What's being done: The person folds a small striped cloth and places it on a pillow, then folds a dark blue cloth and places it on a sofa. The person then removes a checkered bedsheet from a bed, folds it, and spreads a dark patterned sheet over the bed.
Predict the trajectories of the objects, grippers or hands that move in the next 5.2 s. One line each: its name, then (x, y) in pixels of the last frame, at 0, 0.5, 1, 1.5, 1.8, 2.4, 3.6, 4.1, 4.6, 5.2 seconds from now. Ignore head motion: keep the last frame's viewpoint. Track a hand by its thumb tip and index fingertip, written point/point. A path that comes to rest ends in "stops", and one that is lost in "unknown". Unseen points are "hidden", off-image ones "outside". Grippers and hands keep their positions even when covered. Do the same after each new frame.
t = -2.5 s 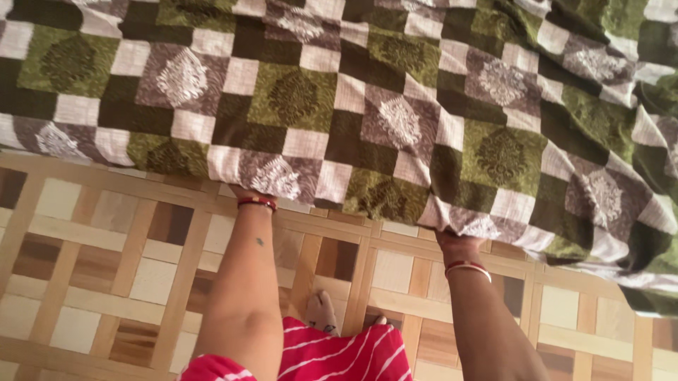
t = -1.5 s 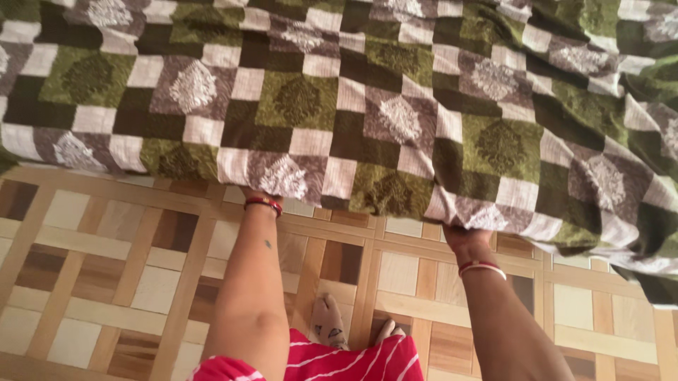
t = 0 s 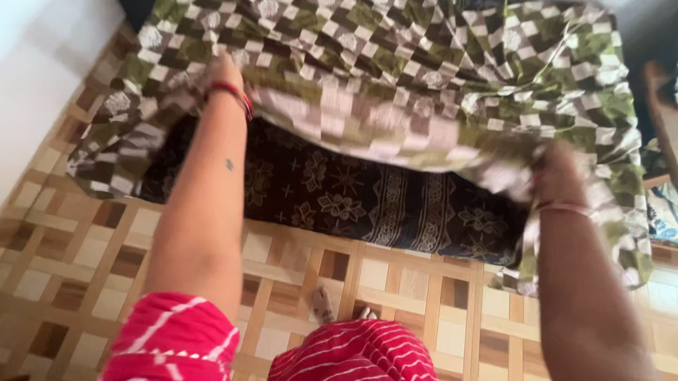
green and white checkered bedsheet: (381, 79) (353, 117) (380, 70) (398, 93) (395, 108) (396, 78) (406, 73) (402, 72) (391, 70) (380, 69)
left hand: (227, 46)/(223, 48) (306, 149)/(299, 149) (368, 127)/(383, 126) (369, 122)/(334, 104) (336, 143)/(316, 131) (379, 33)/(371, 36) (395, 104)/(395, 84) (389, 88)/(381, 86) (375, 83)/(368, 87) (361, 68)/(355, 56)
right hand: (557, 128)/(553, 130) (458, 272)/(457, 267) (419, 185)/(417, 175) (440, 159)/(458, 166) (433, 228)/(450, 220) (472, 83)/(472, 83) (416, 71)/(415, 76) (410, 54)/(423, 66) (421, 42)/(408, 77) (384, 45)/(377, 66)

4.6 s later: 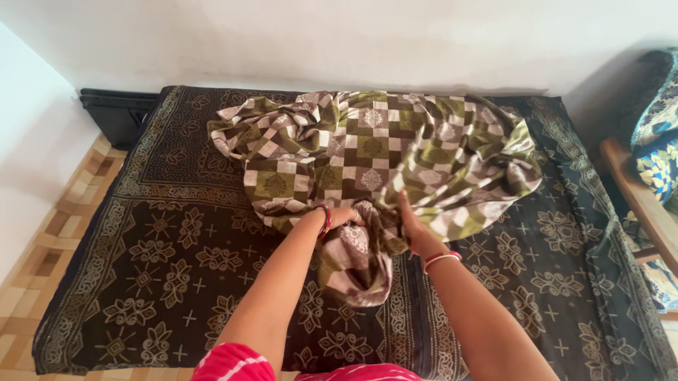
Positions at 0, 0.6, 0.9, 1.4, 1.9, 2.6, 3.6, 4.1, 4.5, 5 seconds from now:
green and white checkered bedsheet: (373, 164) (362, 165) (383, 193) stops
left hand: (363, 222)/(356, 217) (347, 205)/(340, 190) (412, 220)/(408, 210) (548, 273)/(540, 259) (647, 307)/(636, 294) outside (646, 248)/(635, 252) (616, 234)/(603, 229) (605, 210)/(585, 196) (587, 182)/(566, 172)
right hand: (404, 192)/(395, 211) (369, 200)/(363, 206) (428, 224)/(419, 227) (563, 290)/(551, 289) outside/(670, 324) outside outside (626, 220)/(614, 219) (589, 181)/(580, 170) (556, 159)/(549, 145)

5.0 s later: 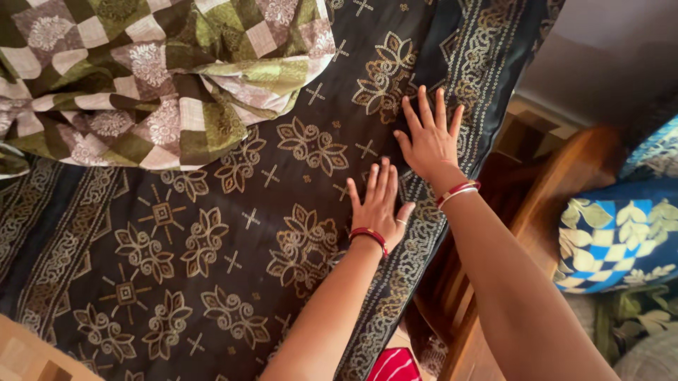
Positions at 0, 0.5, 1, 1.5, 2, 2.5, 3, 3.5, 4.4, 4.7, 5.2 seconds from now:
dark floral patterned sheet: (191, 233) (191, 233) (198, 224) (195, 225) (201, 223) (230, 226) (236, 228) (237, 226) (190, 227) (181, 224) (185, 211)
left hand: (412, 202)/(392, 165) (400, 156)/(386, 122) (405, 172)/(390, 134) (404, 179)/(390, 140) (404, 173)/(390, 135) (472, 148)/(452, 110) (471, 134)/(473, 109) (488, 154)/(489, 127) (342, 227)/(324, 205) (305, 284)/(285, 260) outside/(261, 343)
right hand: (397, 132)/(407, 97) (396, 88)/(416, 55) (402, 103)/(418, 69) (397, 104)/(411, 70) (397, 99)/(413, 65) (498, 49)/(509, 30) (547, 19)/outside (530, 38)/outside (405, 96)/(406, 64) (313, 228)/(310, 198) (325, 330)/(332, 311)

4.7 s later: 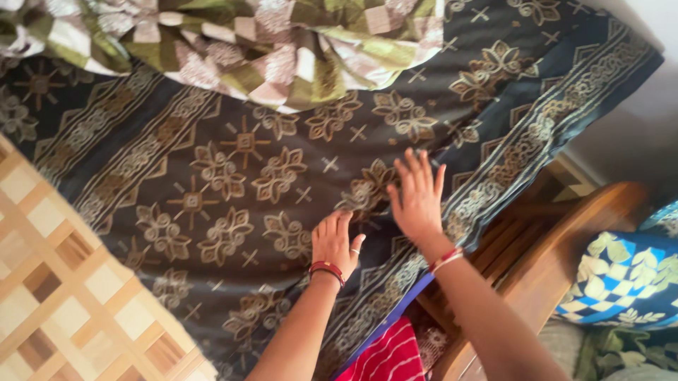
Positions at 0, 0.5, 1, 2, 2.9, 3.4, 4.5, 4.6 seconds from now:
dark floral patterned sheet: (233, 164) (215, 176) (227, 191) (227, 199) (155, 122) stops
left hand: (362, 237)/(349, 211) (322, 326)/(308, 277) outside/(320, 315) outside/(300, 342) outside/(158, 331) outside outside outside
right hand: (391, 187)/(398, 161) (372, 278)/(384, 263) (367, 307)/(385, 290) (341, 331)/(353, 304) (261, 341)/(256, 316) (42, 344)/(55, 312) outside outside

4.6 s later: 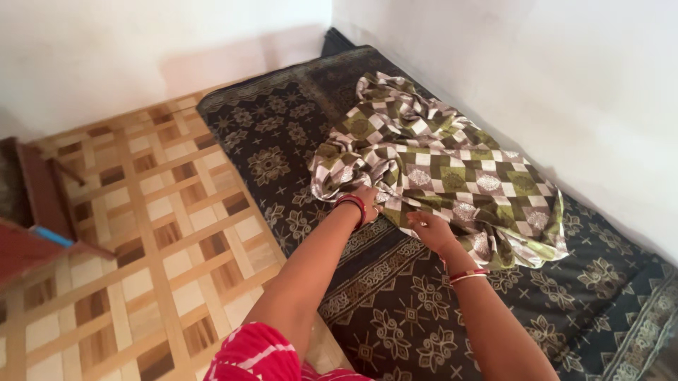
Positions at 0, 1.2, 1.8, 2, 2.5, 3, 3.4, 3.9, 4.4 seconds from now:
green and white checkered bedsheet: (434, 171) (424, 171) (429, 164) (430, 159) (430, 161) (427, 159) (423, 162) (414, 151) (414, 160)
left hand: (379, 209)/(375, 191) (356, 182)/(358, 175) (391, 164)/(393, 172) (381, 145)/(384, 152) (365, 104)/(370, 105) (334, 140)/(335, 143) (315, 121)/(322, 129) (320, 94)/(304, 103) (332, 151)/(343, 149)
right hand: (411, 223)/(409, 215) (383, 200)/(384, 199) (372, 193)/(386, 185) (371, 185)/(374, 181) (345, 194)/(351, 183) (306, 124)/(321, 116) (331, 117)/(338, 113) (309, 119)/(305, 109) (340, 145)/(344, 148)

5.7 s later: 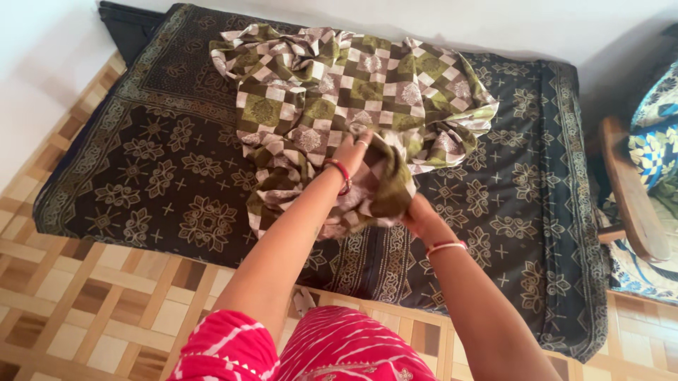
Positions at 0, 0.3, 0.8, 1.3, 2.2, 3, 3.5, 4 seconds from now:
green and white checkered bedsheet: (350, 122) (352, 124) (352, 119) (357, 116) (356, 121) (343, 94) (337, 96) (346, 108)
left hand: (367, 132)/(358, 138) (389, 178)/(372, 137) (378, 141)/(387, 138) (368, 88)/(377, 92) (344, 181)/(330, 162) (359, 133)/(364, 141) (305, 151)/(299, 146) (326, 174)/(320, 183)
right hand: (400, 190)/(390, 187) (398, 157)/(394, 153) (394, 167)/(425, 138) (397, 168)/(401, 178) (413, 224)/(425, 203) (376, 180)/(390, 148) (386, 166)/(390, 167) (384, 207)/(394, 211)

